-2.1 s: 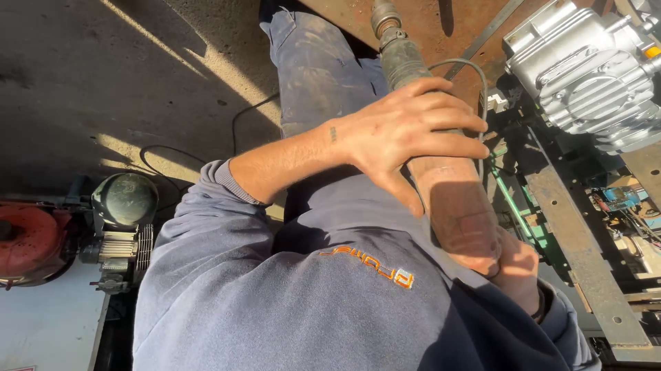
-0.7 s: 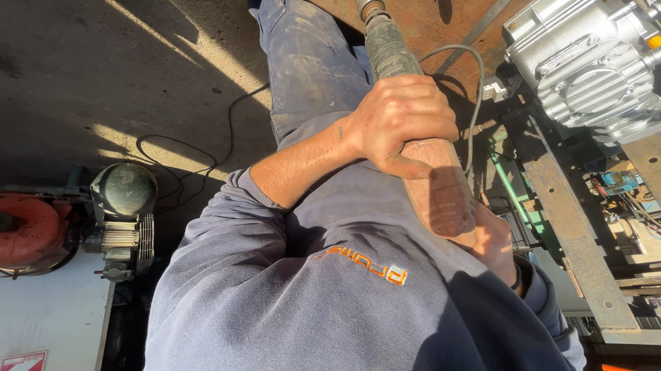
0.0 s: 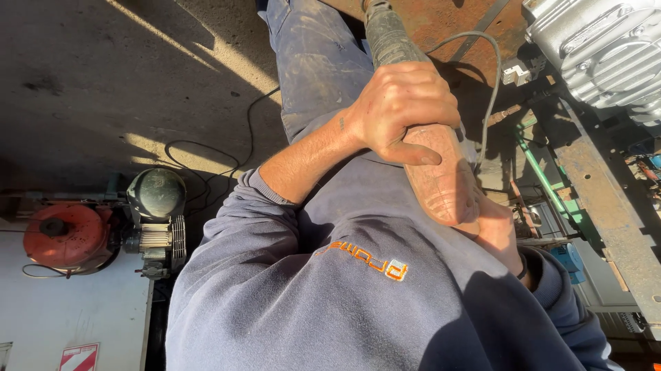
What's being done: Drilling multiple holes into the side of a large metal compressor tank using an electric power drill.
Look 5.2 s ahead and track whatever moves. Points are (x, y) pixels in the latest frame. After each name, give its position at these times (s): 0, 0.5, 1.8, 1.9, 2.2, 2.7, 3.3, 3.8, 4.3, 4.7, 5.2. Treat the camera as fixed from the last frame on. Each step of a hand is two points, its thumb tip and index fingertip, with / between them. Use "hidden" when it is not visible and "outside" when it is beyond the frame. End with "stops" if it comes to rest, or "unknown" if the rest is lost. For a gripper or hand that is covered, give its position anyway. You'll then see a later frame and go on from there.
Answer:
red and grey corded power drill: (419, 107) (421, 105) (415, 97) (415, 97) (416, 96) (421, 92) (420, 90) (432, 91) (448, 137) (462, 140) (479, 127)
left hand: (440, 164)/(451, 121) (440, 164)/(452, 119) (430, 150)/(442, 107) (434, 150)/(445, 106) (431, 151)/(444, 108) (433, 149)/(446, 102) (434, 145)/(449, 98) (446, 145)/(461, 100) (504, 196)/(504, 154) (513, 185)/(512, 154) (523, 170)/(527, 141)
right hand: (443, 220)/(456, 189) (442, 219)/(452, 182) (444, 220)/(447, 196) (445, 223)/(448, 209) (441, 222)/(445, 210) (458, 221)/(456, 207) (454, 216)/(457, 198) (459, 211)/(460, 199) (476, 202)/(471, 200) (496, 212)/(488, 217) (507, 203)/(503, 213)

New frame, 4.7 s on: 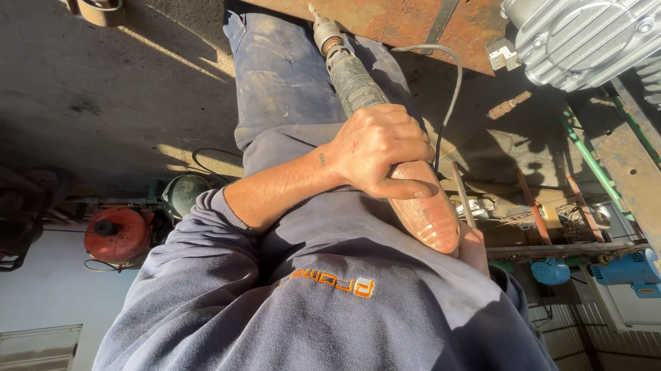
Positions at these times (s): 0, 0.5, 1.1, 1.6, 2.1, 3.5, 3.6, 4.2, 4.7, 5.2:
red and grey corded power drill: (389, 144) (409, 129) (404, 120) (406, 119) (396, 117) (357, 115) (353, 110) (342, 97) (341, 94) (333, 95)
left hand: (424, 195)/(421, 160) (445, 176)/(447, 143) (417, 169)/(423, 139) (378, 167)/(392, 139) (379, 158)/(391, 135) (302, 201)/(334, 131) (294, 197)/(324, 128) (268, 182)/(306, 106) (282, 212)/(312, 144) (281, 212)/(300, 143)
right hand: (446, 221)/(439, 227) (461, 211)/(454, 223) (458, 198)/(454, 209) (466, 186)/(462, 194) (460, 192)/(456, 198) (436, 237)/(432, 239) (435, 238)/(432, 239) (429, 246)/(428, 245) (428, 243)/(429, 240) (411, 226)/(414, 221)

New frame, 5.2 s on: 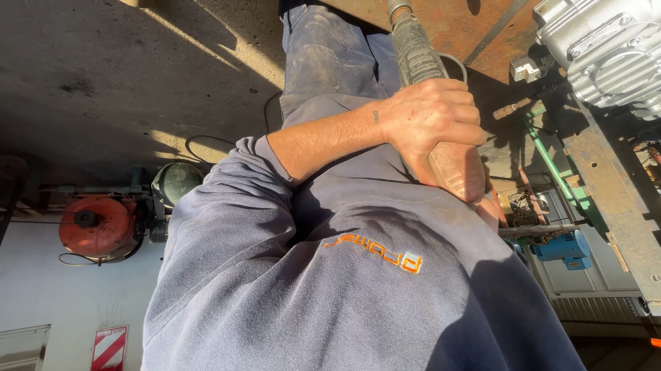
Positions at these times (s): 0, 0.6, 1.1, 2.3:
red and grey corded power drill: (435, 99) (428, 101) (428, 100) (411, 143)
left hand: (437, 189)/(471, 139) (421, 187)/(460, 132) (431, 182)/(463, 128) (469, 211)/(476, 167)
right hand: (467, 204)/(466, 201) (460, 202)/(461, 196) (495, 195)/(474, 192) (461, 168)/(452, 163)

